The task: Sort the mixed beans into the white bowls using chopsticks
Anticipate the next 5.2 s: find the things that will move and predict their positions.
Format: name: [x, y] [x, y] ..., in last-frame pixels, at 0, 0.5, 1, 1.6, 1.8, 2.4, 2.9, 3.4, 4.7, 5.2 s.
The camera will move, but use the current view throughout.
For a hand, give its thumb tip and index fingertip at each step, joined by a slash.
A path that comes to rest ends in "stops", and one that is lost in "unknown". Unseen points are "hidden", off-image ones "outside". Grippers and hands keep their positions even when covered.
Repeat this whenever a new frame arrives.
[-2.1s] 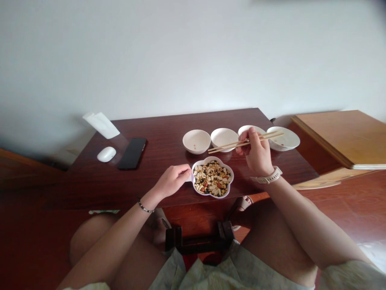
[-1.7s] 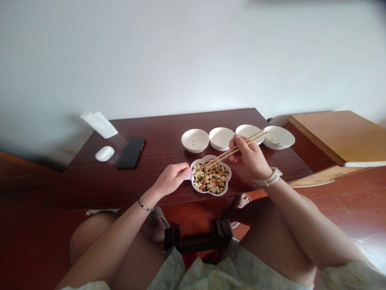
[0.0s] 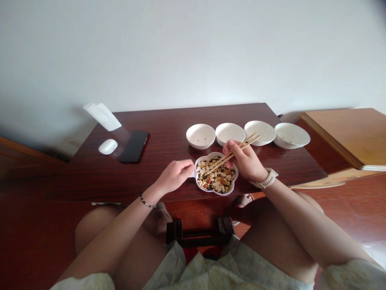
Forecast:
pair of wooden chopsticks: [233, 154] [248, 143] [267, 128] [271, 128] [274, 128] [286, 125] [314, 124] [266, 150] [271, 136] [273, 142]
small brownish bean: hidden [210, 160] [231, 134] stops
right hand: [230, 141]/[226, 156] [254, 125]/[247, 141] [269, 114]/[258, 128] [274, 114]/[261, 127] [280, 113]/[266, 126] [305, 106]/[290, 123] [338, 106]/[326, 119] [246, 147]/[240, 142] [260, 141]/[260, 136] unknown

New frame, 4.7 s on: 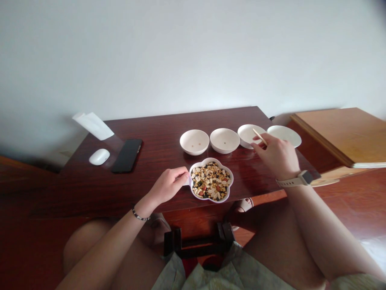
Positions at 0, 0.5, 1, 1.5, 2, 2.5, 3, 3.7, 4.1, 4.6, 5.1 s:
pair of wooden chopsticks: [264, 140] [266, 145] [269, 150] [268, 146] [270, 147] [234, 158] [232, 159] [234, 157] [269, 139] [292, 132] [300, 130]
black bean: hidden hidden hidden hidden hidden hidden hidden hidden [228, 147] [250, 139] [248, 140]

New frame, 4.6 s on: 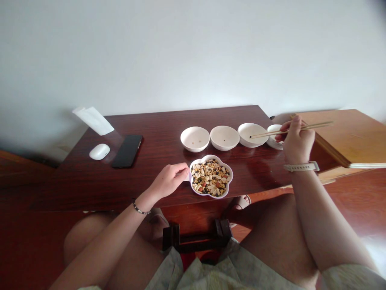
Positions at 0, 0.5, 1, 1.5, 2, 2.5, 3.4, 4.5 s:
pair of wooden chopsticks: [291, 130] [299, 129] [280, 132] [248, 148] [242, 149] [246, 147] [240, 139] [231, 155]
tan bean: hidden hidden hidden hidden hidden [209, 158] [198, 143] [198, 143]
right hand: [298, 118]/[281, 131] [313, 115]/[289, 128] [298, 114]/[278, 132] [255, 130]/[243, 148] [246, 134]/[238, 152] [257, 128]/[244, 147] [251, 125]/[239, 138] [229, 143]/[225, 158]

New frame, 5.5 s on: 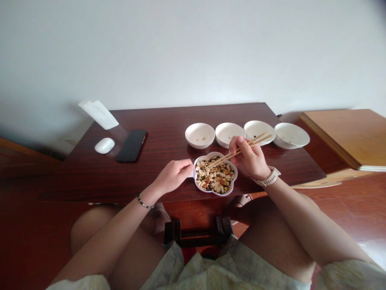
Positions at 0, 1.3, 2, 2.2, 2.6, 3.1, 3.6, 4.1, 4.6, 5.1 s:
pair of wooden chopsticks: [239, 151] [237, 153] [246, 148] [251, 145] [272, 136] [337, 126] [326, 125] [315, 125] [245, 142] [229, 155]
pale flat bean: hidden hidden [215, 164] [216, 162] [228, 150] [280, 123] hidden hidden hidden hidden
right hand: [239, 138]/[235, 154] [235, 140]/[232, 156] [245, 133]/[242, 151] [253, 129]/[248, 147] [284, 114]/[273, 135] [365, 115]/[351, 124] unknown

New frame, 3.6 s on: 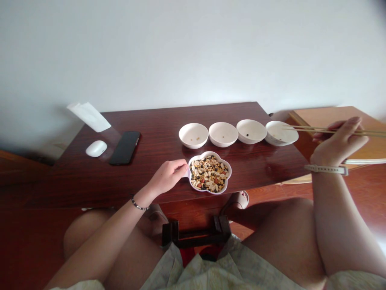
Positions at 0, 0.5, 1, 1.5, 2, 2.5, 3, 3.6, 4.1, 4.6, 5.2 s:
pair of wooden chopsticks: [311, 123] [301, 122] [236, 141] [221, 153] [222, 154] [225, 152] [238, 144] [302, 121] [334, 131] [325, 127] [281, 125]
pale flat bean: hidden hidden hidden hidden hidden hidden [201, 160] [250, 126] [285, 127] hidden hidden

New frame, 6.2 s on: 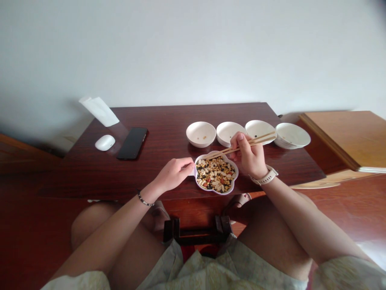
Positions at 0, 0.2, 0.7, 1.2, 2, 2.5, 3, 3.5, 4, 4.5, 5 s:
pair of wooden chopsticks: [239, 147] [239, 148] [237, 149] [243, 146] [322, 125] [303, 128] [299, 128] [305, 128] [271, 142] [257, 143] [254, 144]
black bean: hidden hidden hidden [207, 157] [261, 125] [261, 133] [257, 133] [254, 133] hidden hidden hidden
left hand: [195, 165]/[190, 174] [195, 165]/[190, 174] [195, 165]/[190, 174] [195, 165]/[190, 174] [195, 165]/[190, 175] [195, 165]/[190, 175] [195, 165]/[190, 175] [192, 163]/[192, 161] [217, 246]/[224, 238] [225, 253]/[228, 250] unknown
right hand: [239, 135]/[234, 150] [238, 135]/[233, 151] [236, 136]/[232, 152] [245, 131]/[239, 149] [332, 113]/[310, 124] [303, 117]/[288, 129] [300, 117]/[286, 129] [309, 115]/[290, 128] [275, 127]/[260, 144] [258, 127]/[246, 146] [253, 130]/[244, 147]

